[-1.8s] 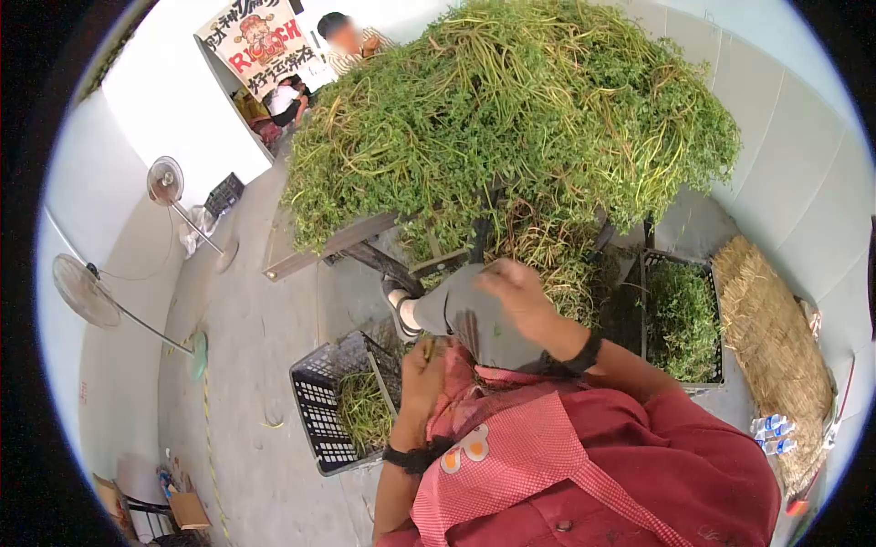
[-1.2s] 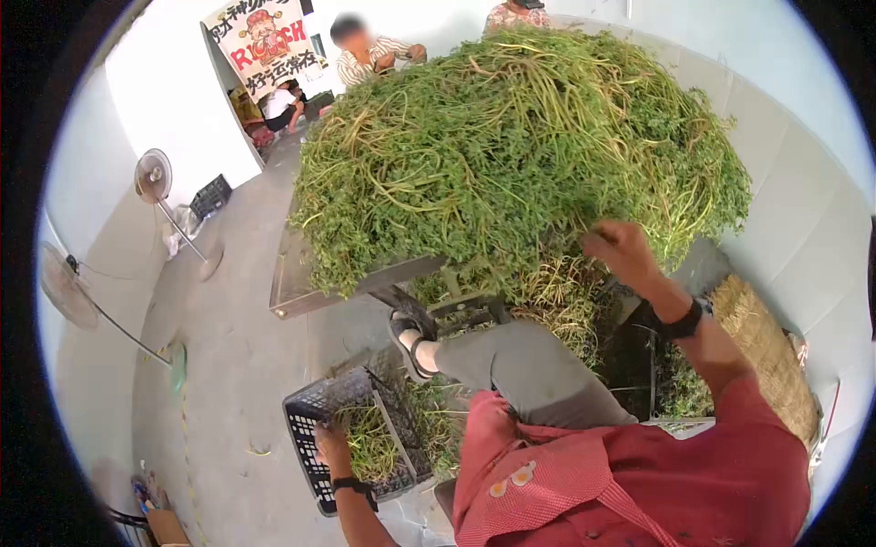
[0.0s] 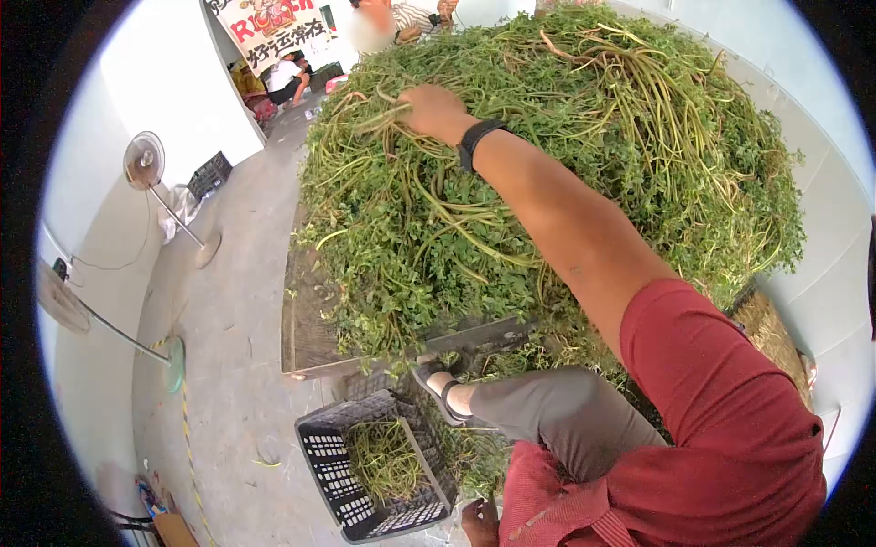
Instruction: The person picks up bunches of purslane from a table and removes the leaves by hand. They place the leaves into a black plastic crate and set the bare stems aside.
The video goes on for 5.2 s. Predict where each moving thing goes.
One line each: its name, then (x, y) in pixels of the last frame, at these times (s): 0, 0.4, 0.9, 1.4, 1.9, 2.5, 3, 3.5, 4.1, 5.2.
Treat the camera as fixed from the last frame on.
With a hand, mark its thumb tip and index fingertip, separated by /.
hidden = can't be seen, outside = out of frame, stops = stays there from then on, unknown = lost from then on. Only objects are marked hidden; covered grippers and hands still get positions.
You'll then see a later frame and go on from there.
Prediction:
leafy long-stemmed purslane bunch: (390, 126) (462, 50) (598, 86) (593, 73) (623, 21) outside (677, 39) (682, 62) (698, 151) (770, 231)
left hand: (488, 506)/(480, 502) (483, 506)/(481, 502) (489, 507)/(489, 503) (496, 512)/(494, 508) (490, 507)/(490, 503) (500, 515)/(498, 512) (490, 504)/(489, 499) (511, 465)/(508, 458) (598, 432)/(589, 414) (597, 463)/(602, 455)
right hand: (407, 118)/(401, 101) (490, 15)/(485, 25) (663, 76)/(649, 81) (629, 89)/(636, 84) (687, 6)/(677, 3) unknown

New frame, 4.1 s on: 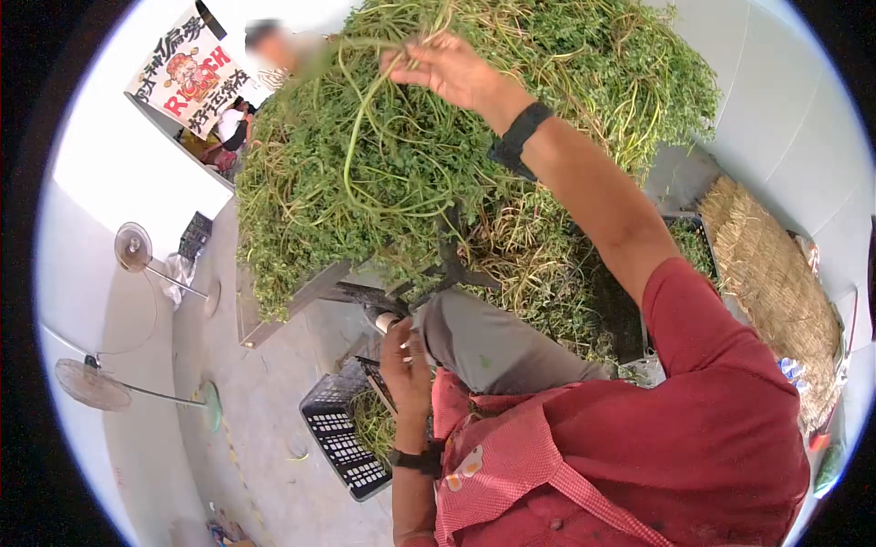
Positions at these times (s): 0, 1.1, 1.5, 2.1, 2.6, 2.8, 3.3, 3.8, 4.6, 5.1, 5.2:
leafy long-stemmed purslane bunch: (370, 89) (451, 100) (401, 173) (366, 324) (391, 341) (381, 342) (355, 344) (367, 354) (360, 377) (383, 391) (392, 390)
left hand: (414, 336)/(407, 322) (350, 346)/(363, 343) (304, 391)/(327, 398) (362, 398)/(379, 383) (411, 367)/(425, 361) (402, 357)/(410, 352) (331, 429)/(353, 435) (356, 391)/(362, 376) (370, 395)/(387, 386) (388, 381)/(401, 381) (395, 384)/(403, 383)
right hand: (409, 42)/(399, 45) (491, 68)/(469, 60) (467, 150)/(439, 140) (390, 293)/(372, 286) (394, 330)/(392, 320) (401, 354)/(401, 341) (431, 310)/(419, 309) (441, 322)/(428, 332) (419, 353)/(406, 341) (434, 385)/(423, 380) (431, 389)/(422, 383)

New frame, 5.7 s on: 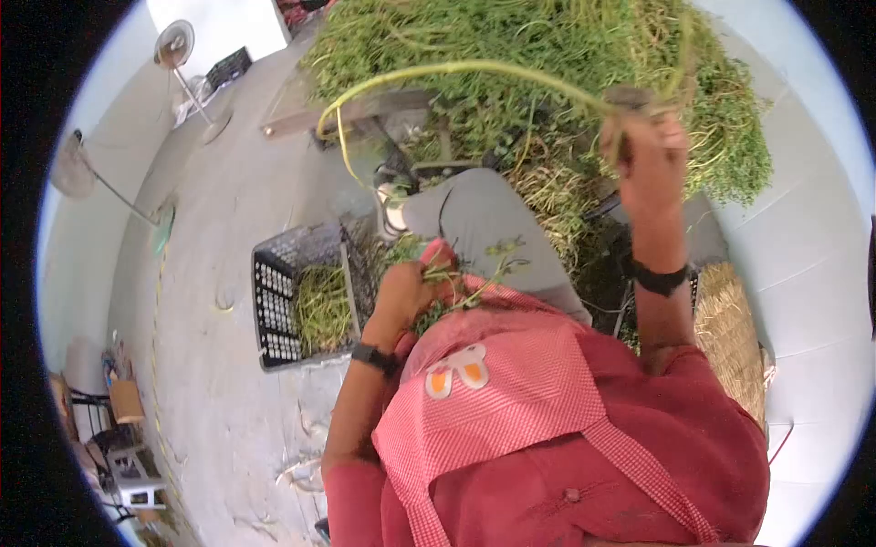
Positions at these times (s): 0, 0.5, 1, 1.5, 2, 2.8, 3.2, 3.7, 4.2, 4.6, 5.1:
leafy long-stemmed purslane bunch: (472, 71) (460, 175) (435, 225) (367, 266) (426, 242) (431, 239) (440, 254) (434, 268) (440, 275) (442, 282) (436, 282)
left hand: (434, 277)/(421, 281) (418, 198)/(431, 198) (428, 234)/(429, 229) (295, 187)/(316, 188) (352, 161)/(378, 162) (365, 184)/(395, 186) (379, 183)/(408, 198) (354, 183)/(365, 199) (367, 182)/(374, 205) (371, 191)/(377, 209) (361, 192)/(363, 211)
right hand: (636, 117)/(624, 109) (616, 131)/(601, 121) (479, 285)/(481, 272) (614, 194)/(621, 171) (529, 208)/(519, 194) (462, 259)/(472, 250) (465, 243)/(474, 242) (522, 197)/(508, 209) (468, 268)/(448, 250) (474, 214)/(478, 212) (483, 283)/(468, 288)

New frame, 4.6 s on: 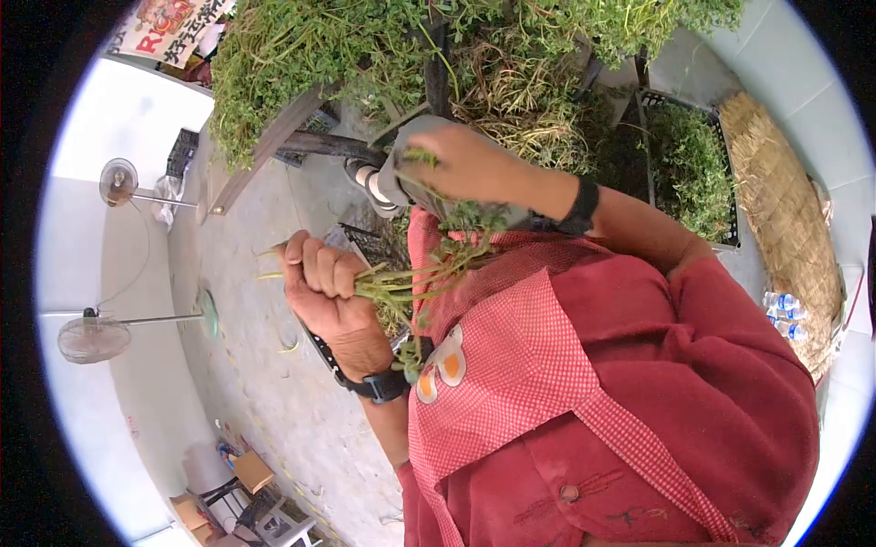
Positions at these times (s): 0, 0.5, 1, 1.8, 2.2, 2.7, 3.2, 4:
leafy long-stemmed purslane bunch: (394, 283) (391, 284) (386, 269) (410, 251) (408, 258) (411, 247) (384, 250) (387, 244)
left hand: (283, 244)/(293, 260) (280, 248)/(288, 265) (268, 259)/(291, 265) (285, 236)/(319, 251) (283, 245)/(311, 252) (292, 221)/(315, 239) (279, 236)/(306, 244) (277, 236)/(307, 243)
right hand: (401, 190)/(410, 180) (440, 259)/(434, 266) (457, 182)/(453, 178) (432, 216)/(445, 210) (679, 85)/(677, 79) (675, 103)/(670, 92) (433, 255)/(453, 254) (430, 213)/(432, 230)

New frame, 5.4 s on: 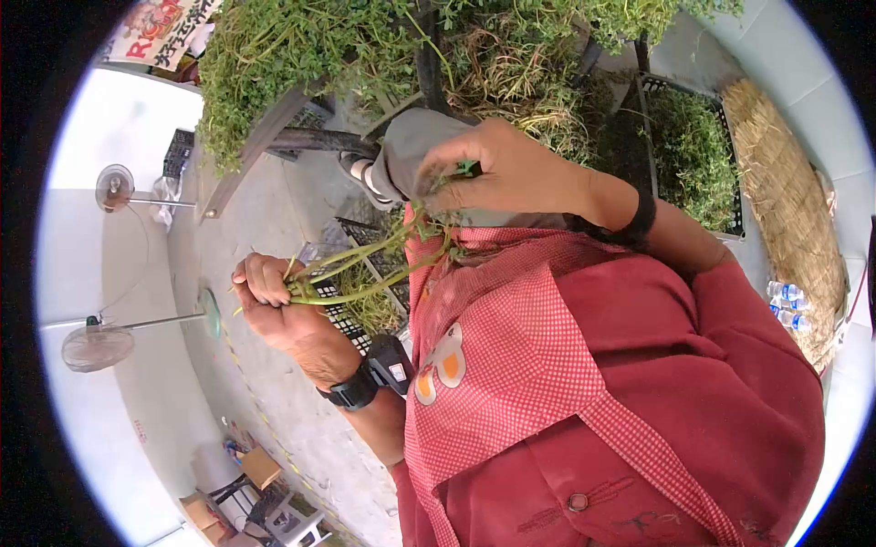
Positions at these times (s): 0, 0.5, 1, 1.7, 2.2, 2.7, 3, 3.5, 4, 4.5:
leafy long-stemmed purslane bunch: (353, 271) (333, 265) (349, 260) (356, 265) (369, 268) (371, 288) (367, 277) (360, 255) (320, 270) (330, 257)
left hand: (233, 272)/(241, 284) (233, 253)/(251, 254) (257, 242)/(264, 232) (248, 254)/(256, 243) (261, 242)/(274, 235) (246, 250)/(253, 251) (257, 245)/(262, 250) (260, 240)/(271, 245) (221, 280)/(228, 291) (245, 258)/(251, 268)
right hand: (434, 212)/(421, 191) (377, 282)/(372, 250) (386, 240)/(391, 230) (414, 241)/(411, 227) (387, 169)/(400, 153) (424, 242)/(424, 250) (428, 279)/(432, 277) (379, 171)/(396, 179) (448, 90)/(454, 107) (381, 254)/(387, 239)

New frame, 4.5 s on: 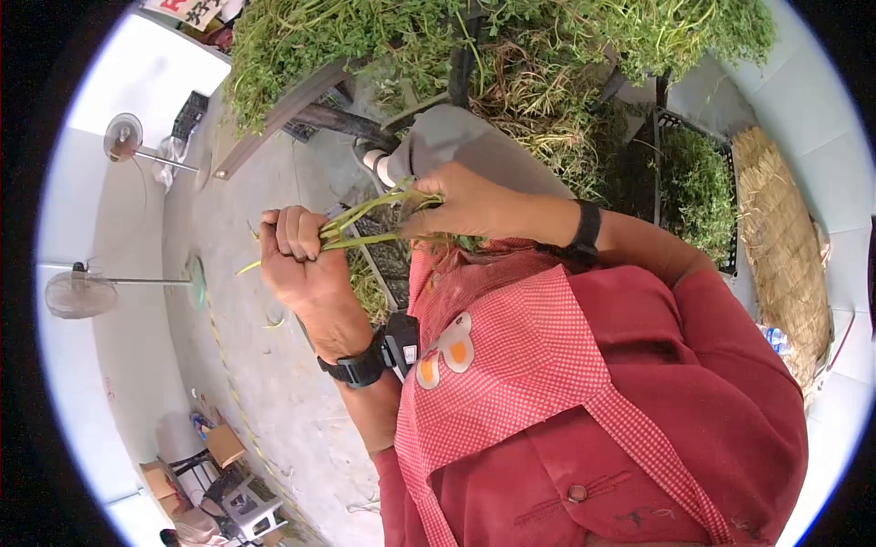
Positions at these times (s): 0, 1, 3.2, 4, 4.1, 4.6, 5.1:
leafy long-stemmed purslane bunch: (349, 230) (328, 221) (389, 253) (386, 242) (371, 238) (343, 262) (356, 251)
left hand: (259, 217)/(265, 227) (244, 223)/(250, 231) (347, 200)/(366, 206) (332, 204)/(342, 167) (307, 215)/(317, 173) (304, 243)/(302, 200) (326, 229)/(337, 191)
right hand: (403, 234)/(407, 222) (409, 203)/(411, 214) (714, 96)/(712, 98) (669, 144)/(668, 141) (614, 139)/(611, 135) (468, 206)/(460, 185) (426, 253)/(406, 241)

